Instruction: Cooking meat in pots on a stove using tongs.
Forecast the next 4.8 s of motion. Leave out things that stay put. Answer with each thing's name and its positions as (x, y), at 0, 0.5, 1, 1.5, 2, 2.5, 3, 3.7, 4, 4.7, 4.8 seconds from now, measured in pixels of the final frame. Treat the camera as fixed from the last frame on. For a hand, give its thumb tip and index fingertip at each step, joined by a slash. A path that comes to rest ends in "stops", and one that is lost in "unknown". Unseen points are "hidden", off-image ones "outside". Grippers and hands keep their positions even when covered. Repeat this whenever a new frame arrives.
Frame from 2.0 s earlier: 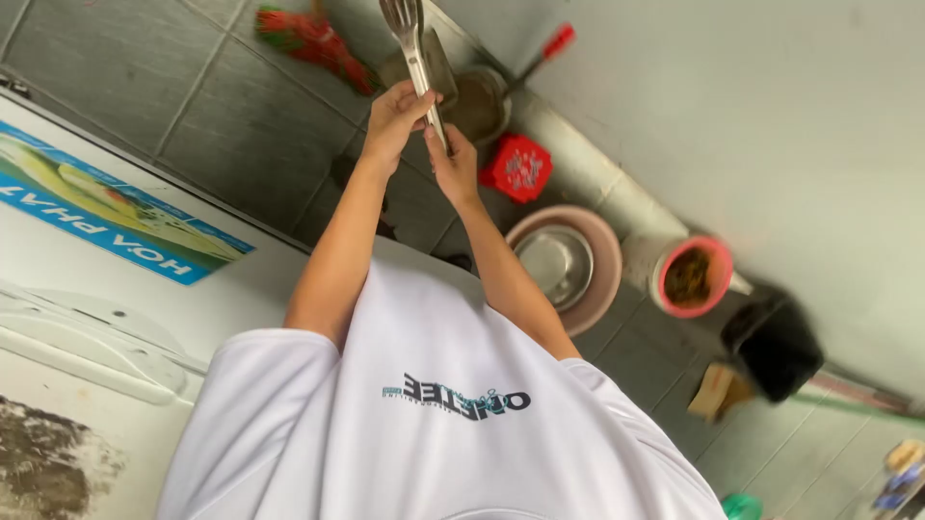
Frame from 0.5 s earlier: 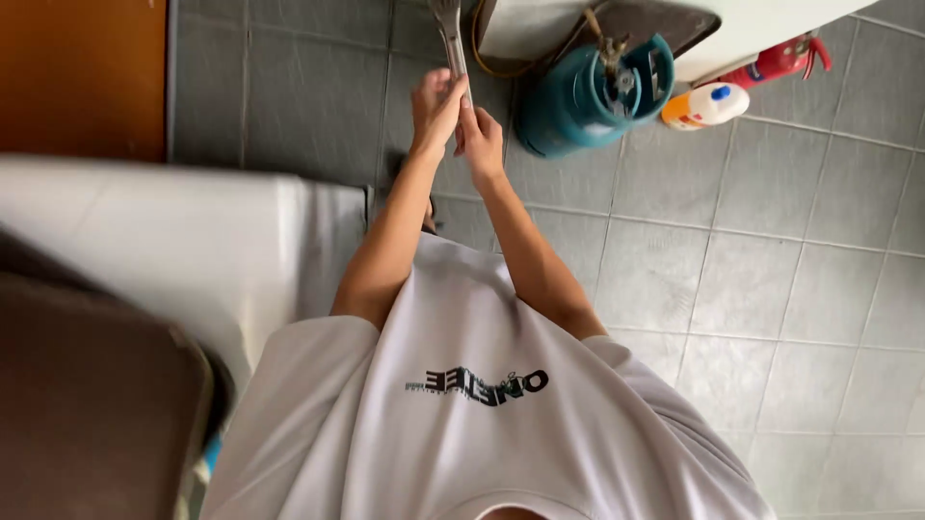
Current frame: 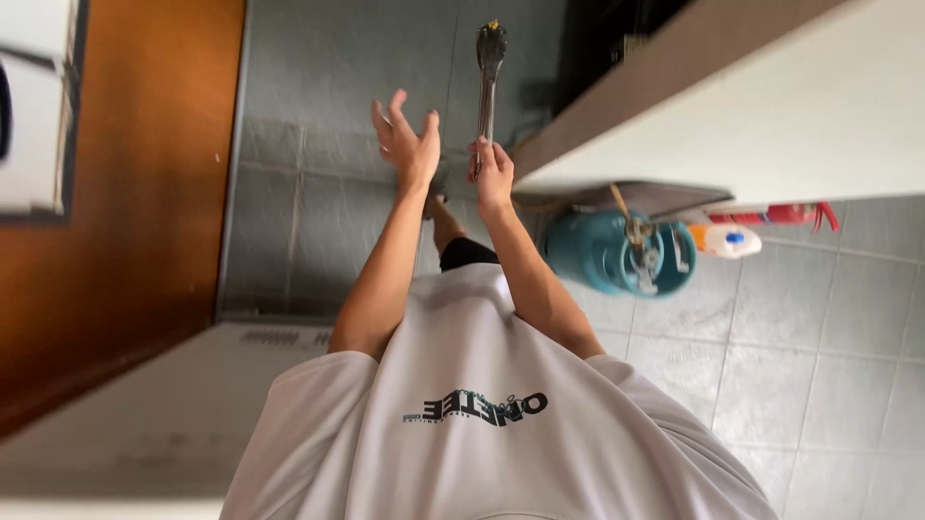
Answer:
metal tongs: (487, 94) outside outside outside outside outside outside outside outside outside outside
left hand: (427, 106)/(390, 84) outside outside outside outside outside outside outside outside outside outside
right hand: (481, 136)/(470, 148) outside outside outside outside outside outside outside outside outside outside

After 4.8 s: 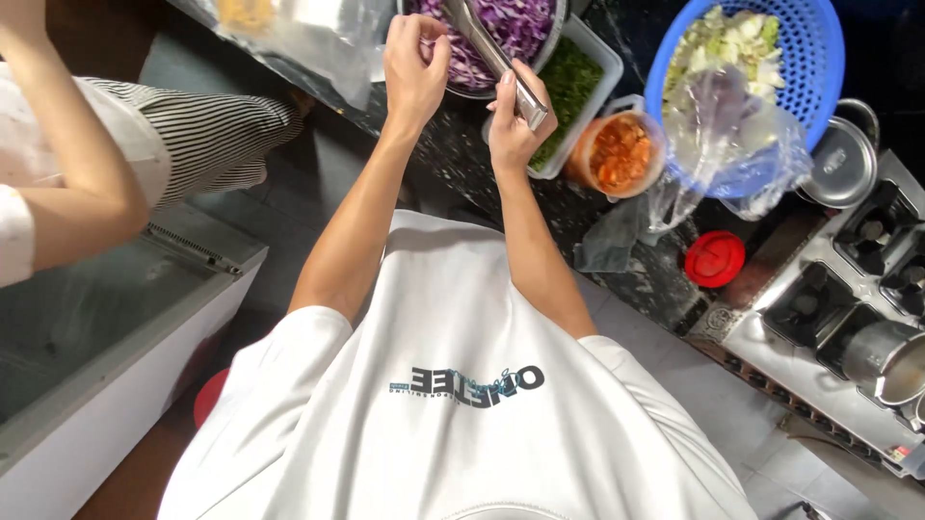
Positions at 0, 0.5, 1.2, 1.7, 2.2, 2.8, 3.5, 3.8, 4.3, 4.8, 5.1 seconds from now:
metal tongs: (494, 58) (468, 42) (522, 67) (564, 90) (581, 100) (593, 69) (605, 69) (604, 61) (600, 65) (611, 70) (598, 76)
shredded purple cabbage: (491, 32) (491, 32) (466, 35) (458, 29) (473, 36) (479, 24) (477, 28) (477, 29) (473, 34) (475, 37) (473, 42)
left hand: (443, 36)/(439, 31) (429, 53)/(414, 20) (463, 69)/(459, 59) (484, 69)/(492, 33) (475, 50)/outside (492, 24)/outside (486, 38)/(500, 10) (490, 30)/outside (480, 29)/outside (492, 46)/outside (477, 59)/outside
right hand: (511, 75)/(513, 60) (480, 59)/(488, 51) (528, 82)/(540, 71) (572, 117)/(584, 108) (589, 131)/(600, 120) (606, 99)/(614, 89) (619, 96)/(626, 84) (624, 89)/(629, 76) (614, 87)/(620, 73) (630, 92)/(634, 79) (614, 94)/(620, 80)

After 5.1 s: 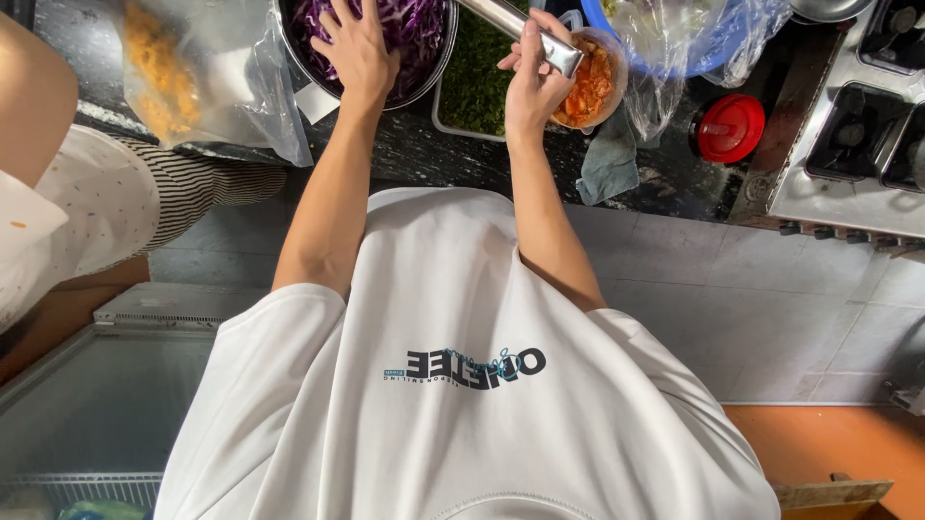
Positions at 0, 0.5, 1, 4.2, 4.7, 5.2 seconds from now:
metal tongs: (509, 20) (529, 44) (562, 55) (561, 57) (582, 72) (609, 70)
shredded purple cabbage: (382, 35) (380, 34) (379, 33) hidden (365, 15) (365, 15)
right hand: (532, 32)/(534, 12) (552, 52)/(550, 33) (564, 56)/(567, 41) (575, 58)/(558, 63) (597, 71)/(589, 70) (633, 99)/(624, 100)

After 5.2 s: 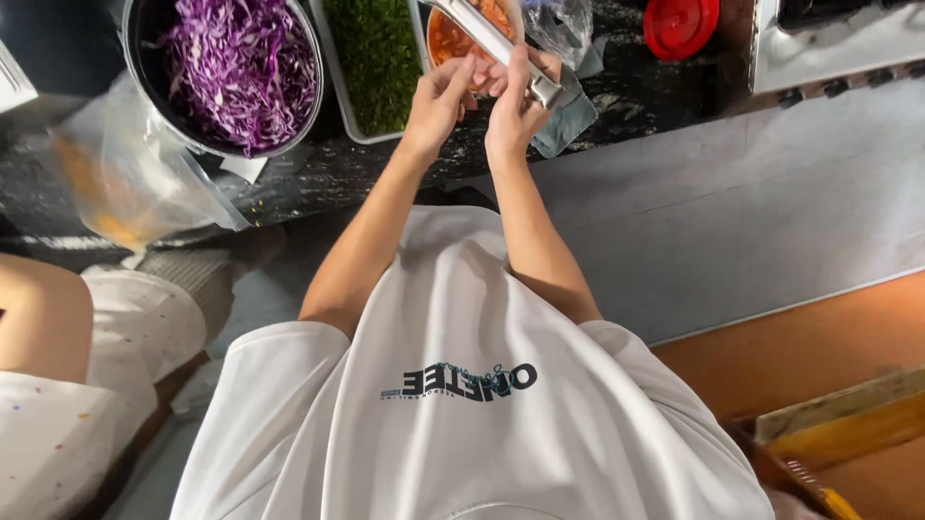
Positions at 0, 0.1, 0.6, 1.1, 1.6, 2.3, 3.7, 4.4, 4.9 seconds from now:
metal tongs: (488, 36) (499, 54) (594, 142) (788, 149) outside outside outside outside outside
left hand: (467, 60)/(483, 75) (476, 65)/(493, 79) (591, 161)/(590, 176) (771, 168)/(758, 172) (919, 135)/(900, 143) outside outside outside outside
right hand: (523, 55)/(519, 59) (532, 80)/(527, 83) (604, 194)/(612, 185) (772, 209)/(776, 196) outside outside outside outside outside

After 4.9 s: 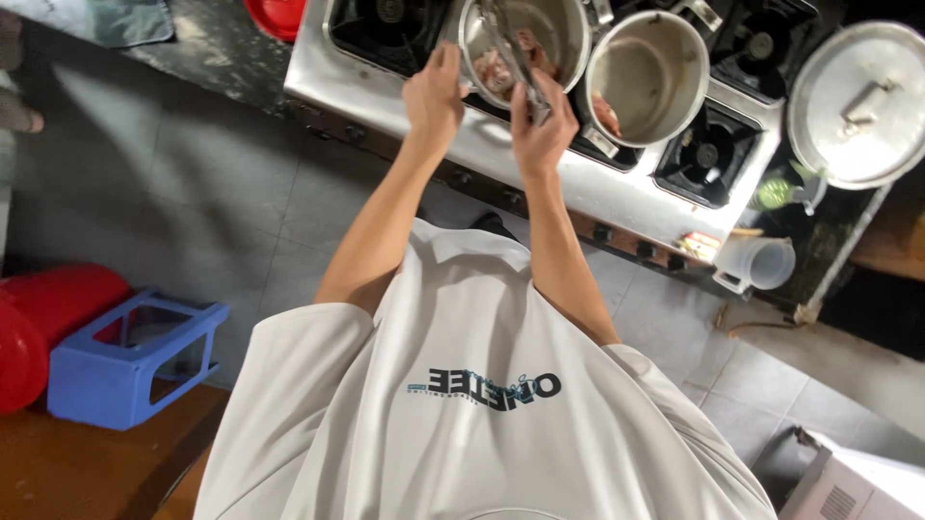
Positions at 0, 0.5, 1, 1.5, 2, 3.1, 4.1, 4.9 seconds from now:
metal tongs: (512, 58) (515, 54) (517, 58) (515, 55) (537, 81) (545, 77) (556, 73) (534, 88)
left hand: (466, 83)/(450, 51) (466, 86)/(452, 59) (463, 84)/(449, 47) (464, 86)/(451, 49) (466, 90)/(450, 49) (473, 92)/(457, 64) (474, 92)/(457, 73) (469, 93)/(456, 64)
right hand: (521, 84)/(535, 70) (527, 76)/(538, 66) (531, 89)/(542, 78) (524, 76)/(532, 65) (558, 106)/(568, 100) (553, 74)/(556, 78) (543, 75)/(548, 75) (522, 96)/(543, 68)

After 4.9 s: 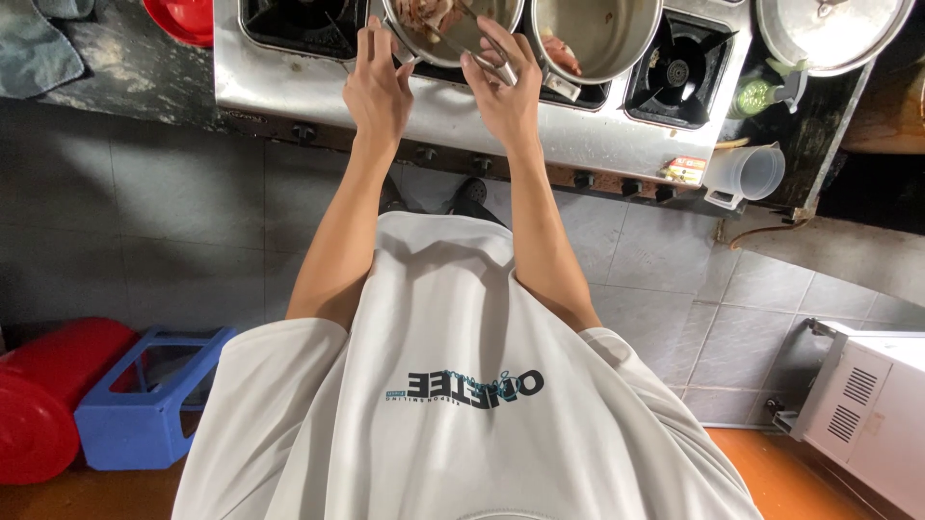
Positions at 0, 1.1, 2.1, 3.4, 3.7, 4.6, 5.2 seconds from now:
metal tongs: (474, 43) (487, 46) (502, 46) (502, 47) (503, 48) (463, 70) (484, 71)
raw meat pieces: (428, 14) (423, 12) (431, 23) (427, 23) (432, 30) (448, 38) (461, 44)
left hand: (409, 63)/(387, 35) (406, 68)/(388, 48) (412, 66)/(395, 69) stops
right hand: (464, 56)/(479, 19) (491, 77)/(490, 54) (541, 60)/(523, 58) (531, 57)/(511, 53) (526, 44)/(501, 48) (456, 85)/(468, 61) (486, 78)/(495, 58)

